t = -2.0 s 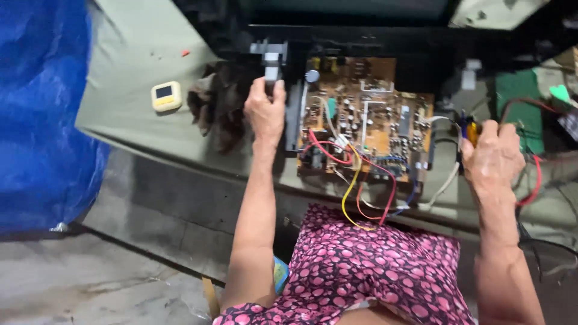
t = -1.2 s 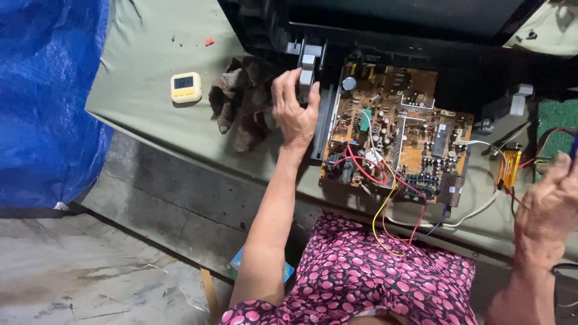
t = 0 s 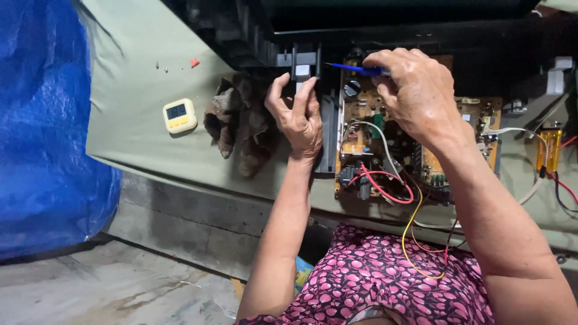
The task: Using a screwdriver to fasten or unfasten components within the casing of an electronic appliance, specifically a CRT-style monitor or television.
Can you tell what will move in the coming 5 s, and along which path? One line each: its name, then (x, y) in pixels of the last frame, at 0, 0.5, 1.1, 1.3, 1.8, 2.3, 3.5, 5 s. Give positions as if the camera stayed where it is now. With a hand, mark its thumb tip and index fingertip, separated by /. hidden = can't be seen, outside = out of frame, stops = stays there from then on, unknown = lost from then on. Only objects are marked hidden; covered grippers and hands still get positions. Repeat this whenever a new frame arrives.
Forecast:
blue screwdriver: (363, 70) (370, 77) (365, 77) (365, 73) (363, 74) (361, 75) (356, 75) (355, 90)
right hand: (382, 83)/(367, 62) (385, 88)/(374, 67) (384, 88)/(371, 67) (388, 84)/(371, 64) (390, 87)/(373, 63) (385, 83)/(369, 67) (372, 88)/(360, 69) (375, 105)/(364, 87)

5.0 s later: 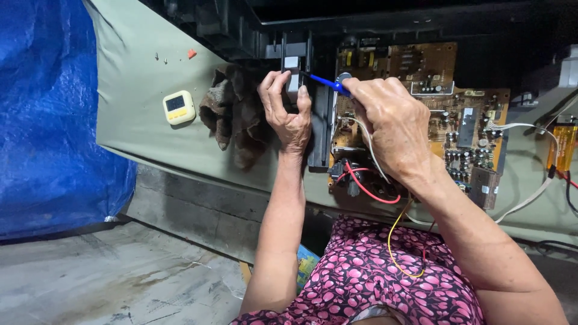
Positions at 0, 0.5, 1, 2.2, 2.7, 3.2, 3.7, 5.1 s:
blue screwdriver: (336, 86) (340, 90) (336, 86) (339, 88) (336, 92) (337, 76) (337, 68) (315, 68)
left hand: (303, 86)/(289, 73) (303, 86)/(290, 73) (301, 86)/(291, 74) (301, 91)/(284, 73) (300, 86)/(286, 75) (294, 89)/(284, 80) stops
right hand: (358, 101)/(345, 82) (355, 101)/(347, 86) (355, 98)/(346, 83) (357, 97)/(349, 85) (350, 102)/(345, 89) (358, 86)/(349, 67) (360, 66)/(344, 67) (327, 59)/(337, 71)

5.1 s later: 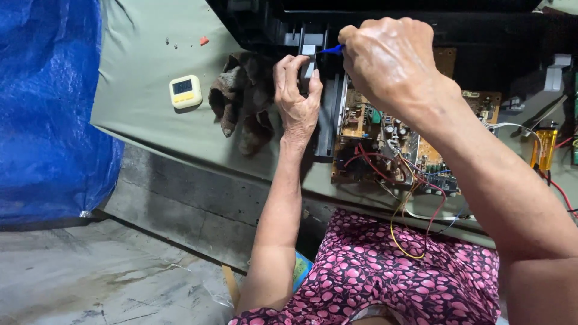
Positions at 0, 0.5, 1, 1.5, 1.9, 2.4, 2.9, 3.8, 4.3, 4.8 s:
blue screwdriver: (340, 49) (337, 47) (342, 55) (355, 71) (348, 77) (347, 86) (342, 89) (366, 84) (311, 105) (266, 94)
left hand: (313, 72)/(306, 60) (311, 73)/(306, 60) (311, 85)/(299, 73) (314, 85)/(300, 70) (316, 85)/(303, 71) (315, 86)/(301, 72) (314, 86)/(302, 71) (313, 89)/(302, 70) (310, 121)/(322, 112) (270, 120)/(277, 108)
right hand: (353, 40)/(359, 53) (350, 34)/(343, 38) (359, 51)/(355, 49) (369, 65)/(360, 62) (366, 80)/(356, 73) (359, 101)/(356, 88) (348, 102)/(352, 90) (381, 89)/(374, 86) (330, 125)/(328, 107) (333, 95)/(337, 76)

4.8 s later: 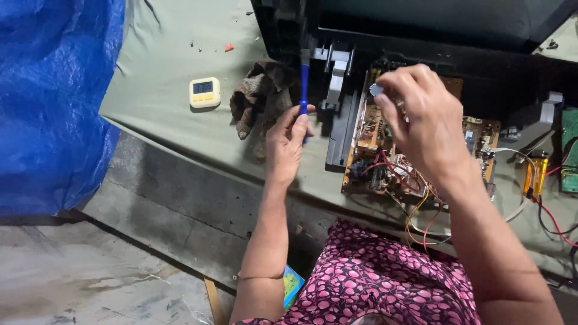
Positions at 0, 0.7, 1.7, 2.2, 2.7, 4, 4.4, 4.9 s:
blue screwdriver: (304, 95) (300, 93) (304, 93) (308, 92) (302, 95) (292, 100) (309, 96) (320, 84)
left hand: (305, 119)/(312, 108) (291, 103)/(294, 91) (300, 96)/(303, 87) (304, 96)/(306, 91) (298, 99)/(299, 94) (286, 107)/(289, 103) (308, 103)/(305, 95) (322, 93)/(317, 87)
right hand: (375, 97)/(380, 81) (348, 103)/(339, 84) (353, 102)/(338, 84) (354, 100)/(336, 83) stops

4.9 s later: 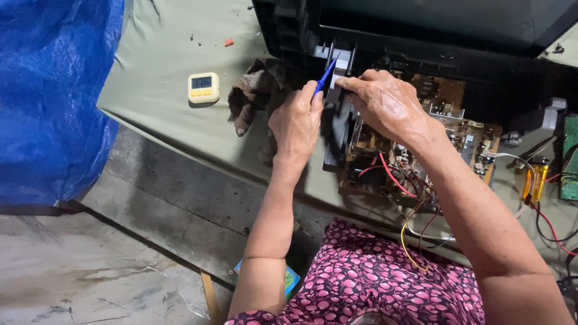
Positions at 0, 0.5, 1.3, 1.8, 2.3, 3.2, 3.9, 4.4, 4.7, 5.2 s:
blue screwdriver: (321, 84) (329, 79) (401, 62) (402, 68) (397, 55) (392, 62) (388, 61) (375, 68) (385, 61) (381, 66)
left hand: (322, 93)/(317, 86) (325, 97)/(325, 92) (355, 98)/(343, 83) (342, 93)/(328, 76) (339, 88)/(328, 79) stops
right hand: (356, 98)/(338, 82) (359, 91)/(351, 85) (391, 99)/(395, 67) (420, 79)/(415, 63) (414, 61)/(402, 48) (407, 64)/(394, 62) (402, 65)/(393, 54) (392, 67)/(382, 63) (405, 62)/(391, 55) (397, 63)/(383, 67)

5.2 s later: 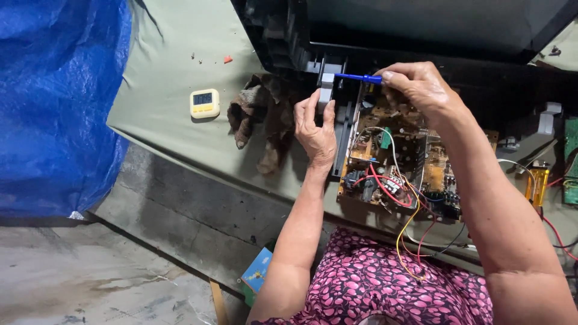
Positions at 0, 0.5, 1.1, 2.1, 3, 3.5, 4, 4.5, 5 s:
blue screwdriver: (370, 79) (373, 74) (378, 86) (439, 116) (427, 101) (358, 105) (352, 110) (353, 104) (358, 100)
left hand: (331, 102)/(319, 91) (332, 102)/(319, 90) (336, 101)/(325, 92) (370, 118)/(364, 102) (372, 111)/(370, 103) (363, 109)/(371, 111) (347, 118)/(348, 109) (353, 111)/(350, 103) (354, 110)/(353, 101)
right hand: (385, 75)/(373, 79) (384, 73)/(375, 68) (391, 82)/(380, 80) (449, 124)/(445, 111) (438, 115)/(436, 101) (379, 158)/(382, 121) (410, 157)/(411, 132) (405, 156)/(404, 133) (402, 157)/(400, 137)

